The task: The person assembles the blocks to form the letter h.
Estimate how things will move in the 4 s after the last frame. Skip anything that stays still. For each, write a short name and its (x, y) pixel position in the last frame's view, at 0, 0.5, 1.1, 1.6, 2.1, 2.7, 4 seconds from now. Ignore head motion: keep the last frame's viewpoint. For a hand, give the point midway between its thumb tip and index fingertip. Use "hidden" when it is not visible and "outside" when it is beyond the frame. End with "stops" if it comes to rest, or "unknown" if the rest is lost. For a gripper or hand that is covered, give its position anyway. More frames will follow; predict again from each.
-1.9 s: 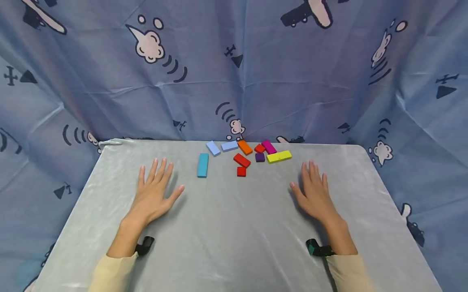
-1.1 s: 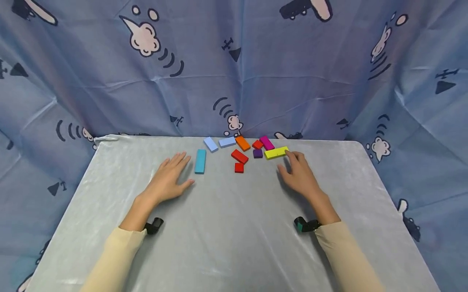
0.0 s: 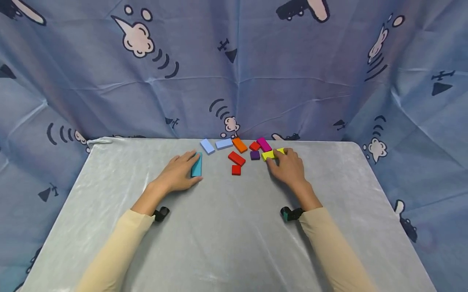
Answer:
long cyan block: (197, 165) (195, 173) (189, 186) (189, 201) (192, 225) (198, 243) (203, 247)
long yellow block: (273, 154) (273, 154) (272, 154) (273, 154) (273, 154) (273, 154) (260, 165)
left hand: (209, 166) (205, 173) (198, 186) (199, 201) (203, 223) (210, 241) (214, 248)
right hand: (279, 154) (277, 155) (278, 155) (277, 156) (277, 155) (277, 156) (268, 165)

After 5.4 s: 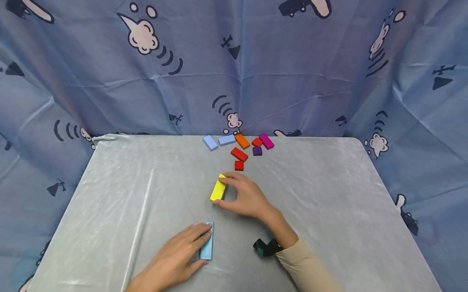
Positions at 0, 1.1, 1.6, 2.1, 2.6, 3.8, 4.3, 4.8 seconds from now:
long yellow block: (219, 188) (211, 205) stops
left hand: (218, 246) (218, 245) (218, 246) (219, 246) (222, 244) (222, 218) stops
right hand: (225, 190) (216, 207) (216, 206) (216, 208) (217, 206) (233, 187) (238, 181) (243, 167)

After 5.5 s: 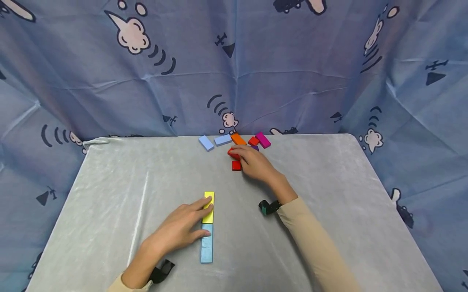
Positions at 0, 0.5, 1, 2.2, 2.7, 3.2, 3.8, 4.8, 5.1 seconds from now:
red rectangular block: (235, 153) (234, 154) (237, 155) (233, 157) (217, 169) (210, 182) stops
right hand: (243, 155) (241, 157) (244, 157) (238, 157) (225, 171) (217, 183) stops

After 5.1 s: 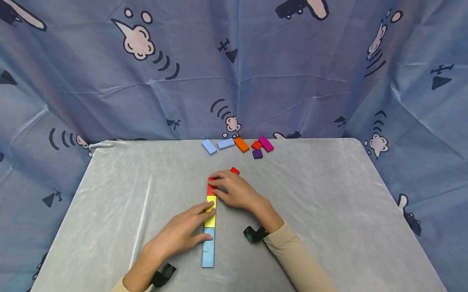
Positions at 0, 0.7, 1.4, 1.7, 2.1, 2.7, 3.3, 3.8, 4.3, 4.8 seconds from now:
pale blue rectangular block: (209, 147) (209, 147) (209, 147) (207, 147) (207, 149) (206, 152) (211, 162) (213, 168) stops
right hand: (219, 187) (226, 171) (218, 157) (214, 152) (213, 150) (212, 155) (216, 162) (218, 169) stops

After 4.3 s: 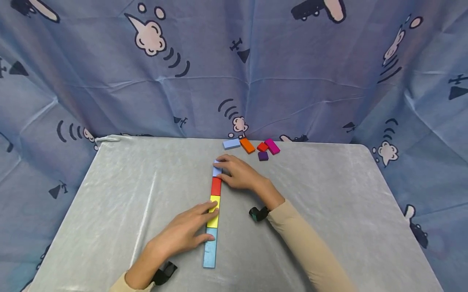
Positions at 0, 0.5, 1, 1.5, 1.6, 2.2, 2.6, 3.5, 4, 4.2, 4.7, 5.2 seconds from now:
pale blue rectangular block: (231, 144) (231, 144) (231, 144) (231, 144) (231, 144) (231, 144) (231, 144) (229, 144) (229, 146) (230, 147) (230, 149) (233, 153)
right hand: (224, 170) (224, 171) (224, 171) (224, 171) (224, 172) (224, 171) (228, 167) (235, 146) (232, 147) (233, 149) (235, 150) (238, 154)

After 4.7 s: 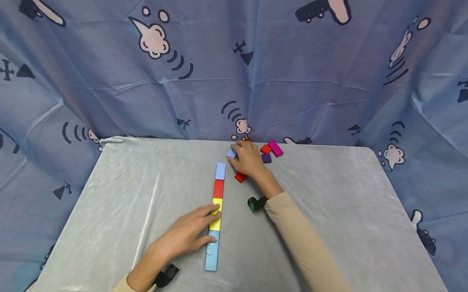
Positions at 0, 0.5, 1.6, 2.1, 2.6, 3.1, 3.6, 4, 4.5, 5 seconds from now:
pale blue rectangular block: (233, 151) (236, 155) (245, 194) (250, 217) (255, 231) (260, 244) (260, 250) (262, 255) stops
right hand: (238, 152) (241, 156) (250, 195) (255, 218) (259, 233) (264, 245) (262, 249) (265, 255) stops

